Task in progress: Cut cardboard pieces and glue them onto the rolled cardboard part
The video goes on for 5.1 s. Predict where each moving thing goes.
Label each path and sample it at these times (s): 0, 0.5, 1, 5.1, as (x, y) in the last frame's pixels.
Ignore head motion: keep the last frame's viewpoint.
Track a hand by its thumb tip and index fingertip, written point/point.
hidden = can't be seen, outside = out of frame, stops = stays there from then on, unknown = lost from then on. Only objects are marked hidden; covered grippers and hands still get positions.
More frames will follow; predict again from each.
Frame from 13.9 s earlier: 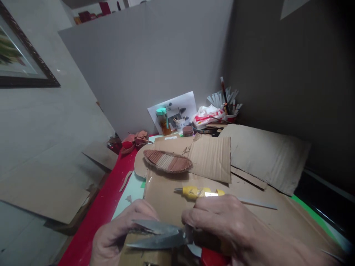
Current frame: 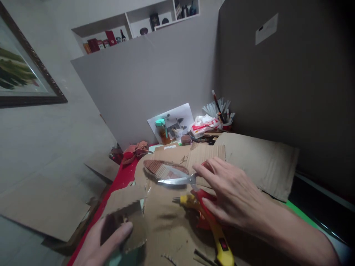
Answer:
red-handled scissors: (192, 180) (194, 176) (186, 212) (194, 175)
rolled cardboard cabin piece with window: hidden (148, 215) (150, 222) (150, 222)
right hand: (205, 188)/(196, 179) (206, 184)/(196, 172) (198, 216)/(183, 199) (205, 186)/(193, 173)

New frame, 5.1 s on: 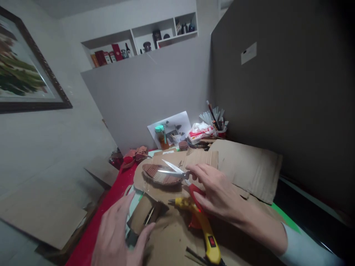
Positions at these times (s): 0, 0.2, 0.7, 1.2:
red-handled scissors: (186, 177) (185, 178) (184, 180) (184, 191)
left hand: (146, 221)/(134, 195) (153, 207)/(146, 183) (144, 193)/(149, 197) (142, 193)/(142, 195)
right hand: (196, 187)/(186, 175) (194, 187)/(184, 175) (192, 190)/(183, 183) (176, 204)/(174, 195)

